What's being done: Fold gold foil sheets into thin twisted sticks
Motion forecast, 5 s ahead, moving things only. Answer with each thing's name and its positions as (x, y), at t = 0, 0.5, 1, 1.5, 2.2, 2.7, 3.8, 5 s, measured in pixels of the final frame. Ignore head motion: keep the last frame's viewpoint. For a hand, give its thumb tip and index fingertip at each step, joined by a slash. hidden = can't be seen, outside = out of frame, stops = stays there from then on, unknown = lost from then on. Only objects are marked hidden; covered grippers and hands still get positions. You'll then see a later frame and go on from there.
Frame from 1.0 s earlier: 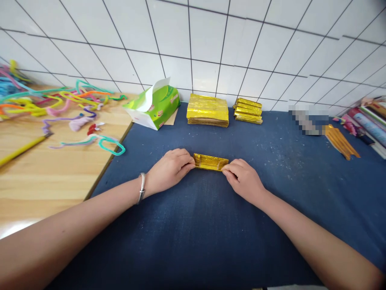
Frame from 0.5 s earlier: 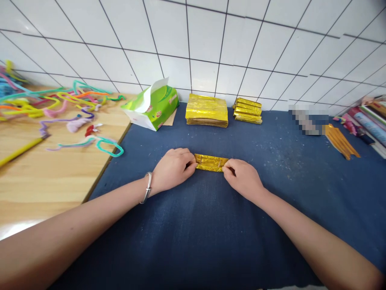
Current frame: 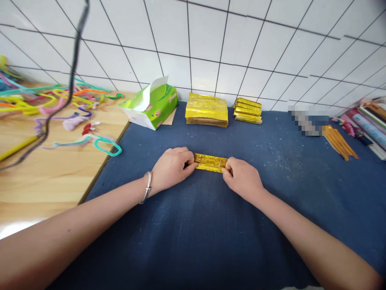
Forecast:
folded gold foil sheet: (210, 164) (211, 163) (212, 164) (205, 171) (208, 179) (204, 169) stops
left hand: (195, 164)/(189, 166) (195, 176)/(202, 173) (193, 178)/(202, 171) (198, 176)/(207, 163) (195, 189)/(204, 185) (183, 167)/(193, 171) (190, 174)/(191, 173) (188, 178)/(191, 176)
right hand: (227, 169)/(230, 172) (221, 177)/(213, 170) (231, 181)/(223, 174) (219, 196)/(205, 191) (222, 182)/(213, 163) (224, 178)/(215, 167) (224, 169)/(220, 173) (226, 175)/(217, 174)

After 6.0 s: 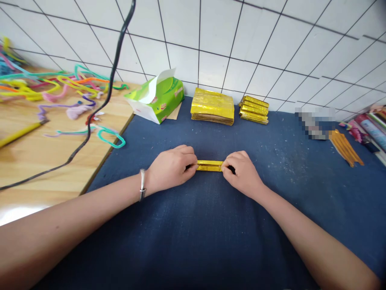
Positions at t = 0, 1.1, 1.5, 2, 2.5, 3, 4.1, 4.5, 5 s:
left hand: (195, 165)/(194, 168) (195, 167)/(196, 166) (195, 167)/(196, 168) (195, 167)/(197, 167) (195, 167)/(198, 168) (193, 169)/(206, 169) (191, 174)/(201, 173) (197, 164)/(199, 164) (197, 164)/(194, 162)
right hand: (226, 167)/(224, 171) (226, 167)/(228, 168) (230, 167)/(228, 166) (230, 169)/(228, 170) (229, 164)/(231, 169) (228, 164)/(232, 166) (226, 172)/(218, 172) (225, 162)/(223, 168) (220, 162)/(222, 161)

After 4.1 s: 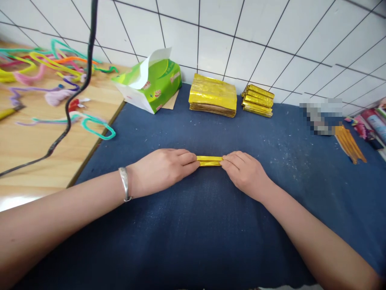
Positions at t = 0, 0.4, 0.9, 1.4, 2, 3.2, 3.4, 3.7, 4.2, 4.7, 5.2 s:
folded gold foil sheet: (209, 161) (209, 159) (207, 159) (209, 163) (243, 148) (232, 133) (239, 145) (239, 142) (232, 126) (230, 122) (228, 134)
left hand: (190, 170)/(200, 169) (196, 159)/(198, 159) (196, 158)/(192, 156) (197, 163)/(199, 161) (240, 149)/(235, 146) (219, 127)/(220, 127) (230, 141)/(230, 143) (234, 141)/(235, 141) (229, 120)/(229, 123) (224, 108)/(227, 112) (226, 135)/(225, 132)
right hand: (227, 168)/(219, 168) (226, 157)/(224, 164) (221, 157)/(223, 156) (222, 166)/(223, 166) (249, 151)/(247, 152) (261, 148)/(258, 143) (246, 153)/(248, 140) (246, 149)/(242, 146) (234, 135)/(230, 138) (237, 133)/(232, 138) (234, 137)/(234, 139)

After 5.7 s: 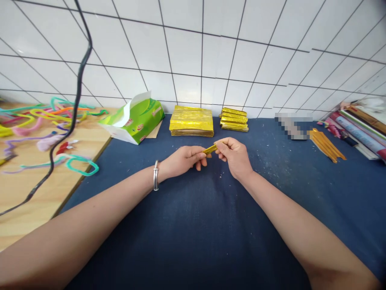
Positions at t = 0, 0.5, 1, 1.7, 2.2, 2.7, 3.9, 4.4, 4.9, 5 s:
folded gold foil sheet: (210, 150) (214, 149) (216, 145) (218, 149) (211, 143) (208, 146) (207, 154) (206, 151) (205, 147) (206, 147)
left hand: (206, 155)/(209, 160) (209, 158)/(212, 162) (212, 155)/(211, 161) (215, 160)/(214, 167) (197, 144)/(200, 145) (198, 147)/(199, 145) (205, 155)/(207, 153) (198, 152)/(205, 150) (198, 149)/(196, 150) (198, 148)/(196, 150)
right hand: (219, 143)/(217, 145) (226, 137)/(224, 145) (224, 136)/(221, 143) (229, 134)/(223, 140) (226, 140)/(224, 145) (217, 148)/(218, 142) (212, 155)/(213, 155) (214, 154)/(212, 152) (217, 151)/(216, 149) (217, 151)/(217, 149)

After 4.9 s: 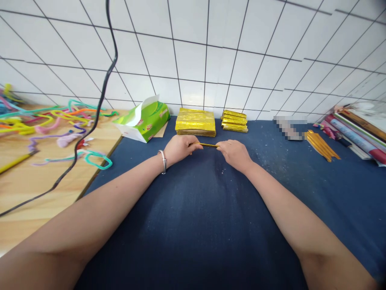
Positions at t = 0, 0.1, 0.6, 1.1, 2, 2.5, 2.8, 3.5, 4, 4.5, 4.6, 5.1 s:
left hand: (202, 147)/(200, 148) (202, 146)/(200, 148) (198, 144)/(201, 145) (199, 144)/(199, 144) (199, 146)/(196, 149) (200, 149)/(193, 152) (199, 147)/(196, 149) (206, 153)/(206, 154) (200, 149)/(205, 149) (195, 147)/(203, 145) (195, 147)/(202, 145) (205, 150)/(205, 150)
right hand: (219, 149)/(218, 147) (219, 149)/(219, 147) (221, 147)/(222, 147) (220, 150)/(226, 150) (220, 151)/(226, 152) (219, 152)/(226, 153) (220, 152)/(226, 153) (213, 154)/(215, 156) (218, 153)/(215, 150) (222, 151)/(218, 148) (222, 150)/(218, 148) (215, 154)/(213, 152)

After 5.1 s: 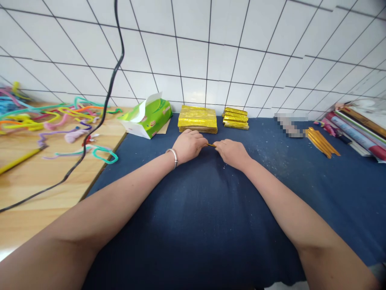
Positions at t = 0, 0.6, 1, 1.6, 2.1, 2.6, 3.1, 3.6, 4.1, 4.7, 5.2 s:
left hand: (207, 145)/(207, 145) (202, 145)/(209, 146) (197, 144)/(207, 141) (201, 142)/(202, 141) (202, 144)/(196, 144) (203, 147)/(196, 147) (210, 149)/(207, 149) (210, 151)/(208, 152) (210, 149)/(210, 149) (207, 150)/(208, 151) (200, 144)/(207, 144)
right hand: (217, 150)/(215, 147) (221, 148)/(215, 145) (224, 145)/(219, 142) (224, 145)/(227, 146) (224, 146)/(227, 147) (224, 147)/(228, 148) (219, 150)/(223, 150) (216, 151)/(219, 154) (219, 150)/(220, 152) (216, 151)/(219, 154) (220, 146)/(221, 146)

